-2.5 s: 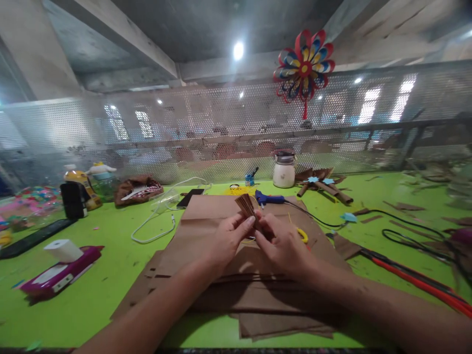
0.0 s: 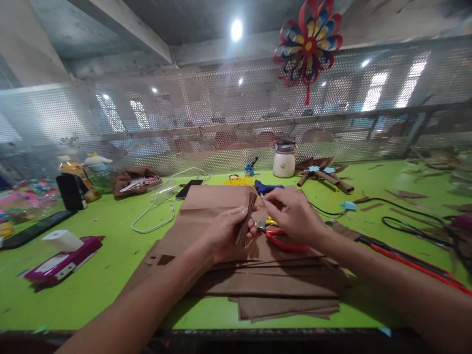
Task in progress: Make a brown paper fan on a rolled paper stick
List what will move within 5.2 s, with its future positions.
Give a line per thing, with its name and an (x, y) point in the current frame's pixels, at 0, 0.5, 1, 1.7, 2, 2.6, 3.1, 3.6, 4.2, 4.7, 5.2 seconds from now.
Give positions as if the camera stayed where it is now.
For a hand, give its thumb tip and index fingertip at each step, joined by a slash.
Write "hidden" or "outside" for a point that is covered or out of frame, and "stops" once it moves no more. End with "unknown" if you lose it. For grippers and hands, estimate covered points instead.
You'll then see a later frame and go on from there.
folded brown paper strip: (246, 219) (247, 223) (248, 222) (250, 224) (248, 223) (248, 224) (246, 222) (248, 220) (254, 230) stops
yellow string: hidden hidden hidden (250, 250) (252, 249) (253, 248) (254, 245) (255, 244) hidden hidden (250, 265)
left hand: (249, 210)/(258, 210) (253, 214)/(256, 221) (253, 213)/(260, 215) (255, 215)/(258, 222) (253, 215)/(260, 215) (253, 215)/(257, 222) (248, 212)/(259, 210) (258, 221)/(264, 216) (264, 229)/(261, 240) (264, 226)/(264, 239) (259, 230)/(269, 227)
right hand: (268, 205)/(264, 209) (256, 213)/(260, 219) (265, 206)/(265, 212) (262, 209)/(268, 221) (266, 196)/(271, 207) (259, 213)/(261, 224) (290, 174)/(293, 171) (275, 186)/(279, 199) (266, 209)/(258, 208) (269, 211)/(261, 207) (269, 213)/(260, 206)

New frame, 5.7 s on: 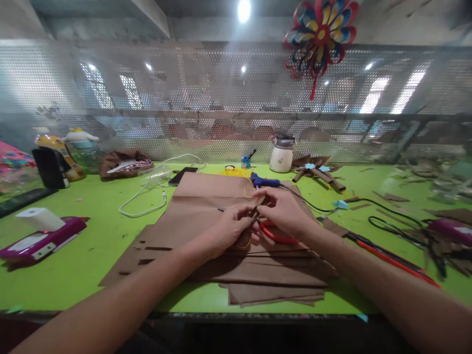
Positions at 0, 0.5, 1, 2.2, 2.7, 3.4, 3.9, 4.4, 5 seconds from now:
folded brown paper strip: (249, 220) (249, 220) (238, 198) (177, 159) (194, 182) (211, 195) (214, 197) (229, 210) (230, 217)
yellow string: (246, 248) hidden hidden (220, 247) (260, 267) (235, 258) stops
left hand: (262, 218)/(266, 215) (257, 219)/(264, 221) (243, 197)/(248, 202) (184, 159)/(188, 154) (198, 179)/(201, 177) (215, 190)/(218, 188) (217, 194)/(224, 191) (232, 206)/(238, 206) (236, 211)/(240, 212)
right hand: (260, 209)/(252, 198) (260, 203)/(253, 193) (251, 191)/(246, 190) unknown

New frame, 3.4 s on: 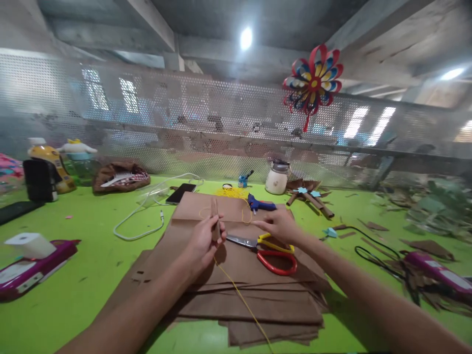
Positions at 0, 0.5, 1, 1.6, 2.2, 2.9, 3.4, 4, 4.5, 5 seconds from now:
folded brown paper strip: (215, 222) (218, 224) (232, 238) (233, 247) (233, 241) (229, 233) (226, 232) (228, 229) (240, 232) (234, 226)
yellow string: (237, 291) (235, 286) (241, 291) (240, 289) (241, 291) (229, 268) (217, 290) (220, 293) (222, 297) (228, 282)
left hand: (219, 218)/(222, 215) (221, 221)/(227, 218) (235, 235)/(241, 235) (239, 240)/(243, 241) (237, 234)/(247, 237) (231, 229)/(236, 228) (230, 228)/(235, 226) (231, 227)/(237, 224) (243, 230)/(249, 234) (237, 224)/(244, 225)
right hand: (255, 226)/(269, 235) (255, 218)/(255, 221) (248, 231)/(244, 233) (247, 241)/(241, 246) (239, 257)/(239, 265) (238, 274)/(235, 280) (230, 329)/(227, 335) (248, 338)/(258, 344) (252, 220)/(243, 211) (254, 230)/(249, 239)

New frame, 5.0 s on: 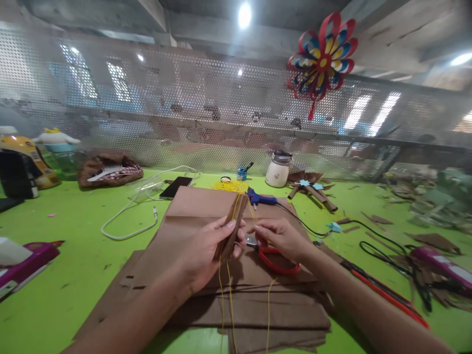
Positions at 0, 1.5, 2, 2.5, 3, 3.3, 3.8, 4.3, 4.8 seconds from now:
folded brown paper strip: (232, 226) (224, 224) (222, 226) (229, 230) (232, 232) stops
yellow string: (227, 290) (219, 296) (223, 295) (227, 299) (229, 295) stops
blue hot glue gun: (260, 199) (255, 200) (274, 188) (263, 219) (263, 215) (264, 213) (265, 215) (266, 213) (271, 205)
left hand: (237, 224)/(244, 225) (229, 223)/(234, 224) (227, 227)/(231, 224) (234, 236)/(238, 229) (237, 236)/(240, 233) (237, 236)/(240, 235) stops
right hand: (255, 229)/(249, 238) (265, 206)/(260, 202) (273, 196)/(272, 190) (272, 230)/(268, 240) (272, 225)/(272, 240) (273, 221)/(273, 237) (273, 225)/(277, 240) (274, 220)/(279, 237) (277, 213)/(280, 230)

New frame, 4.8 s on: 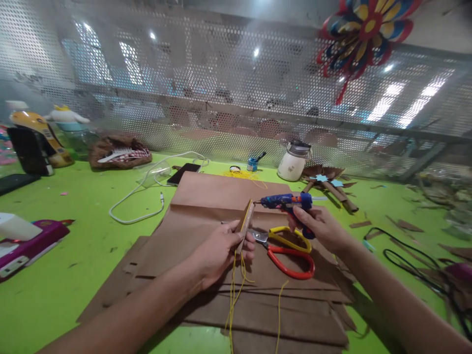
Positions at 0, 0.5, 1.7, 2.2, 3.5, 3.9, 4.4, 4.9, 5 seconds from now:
blue hot glue gun: (289, 202) (287, 204) (289, 202) (293, 198) (293, 205) (287, 216) (292, 205) (292, 207) (292, 203)
left hand: (250, 234)/(252, 233) (247, 232)/(250, 228) (249, 231)/(254, 226) (251, 234)/(257, 229) (250, 229)/(257, 227) (249, 230)/(255, 223) (249, 236)/(256, 228) stops
right hand: (294, 211)/(295, 230) (293, 212)/(294, 232) (297, 209)/(292, 225) (301, 203)/(287, 211) (301, 215)/(296, 229) (296, 225)/(292, 240) (299, 216)/(294, 230) (298, 218)/(294, 231) (300, 214)/(294, 227)

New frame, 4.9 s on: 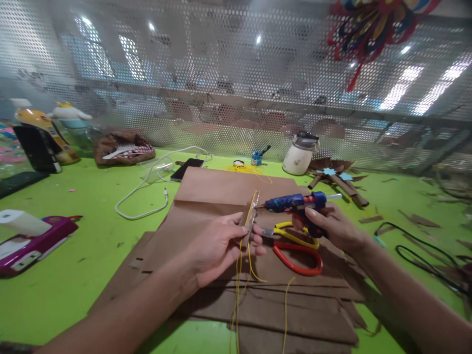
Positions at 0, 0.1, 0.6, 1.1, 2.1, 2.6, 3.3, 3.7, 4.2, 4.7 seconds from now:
folded brown paper strip: (249, 219) (250, 220) (252, 217) (244, 222) (263, 226) (260, 232) (262, 238) stops
yellow string: (238, 290) (238, 291) (239, 288) (233, 296) (234, 301) (233, 304) (231, 307) (233, 307) (234, 308) (239, 309)
blue hot glue gun: (298, 203) (299, 198) (315, 184) (279, 180) (277, 185) stops
left hand: (253, 231)/(261, 225) (254, 232)/(262, 225) (255, 233)/(263, 227) (249, 237)/(255, 230) (258, 249)/(269, 236) (264, 230)/(261, 245) (266, 234)/(263, 244) stops
right hand: (305, 214)/(300, 227) (307, 209)/(301, 222) (316, 193)/(309, 203) (287, 189)/(280, 183) (266, 221)/(269, 194) (264, 223)/(264, 201) (274, 213)/(271, 205) (271, 214)/(268, 203) (271, 217)/(270, 198) (264, 224)/(265, 201)

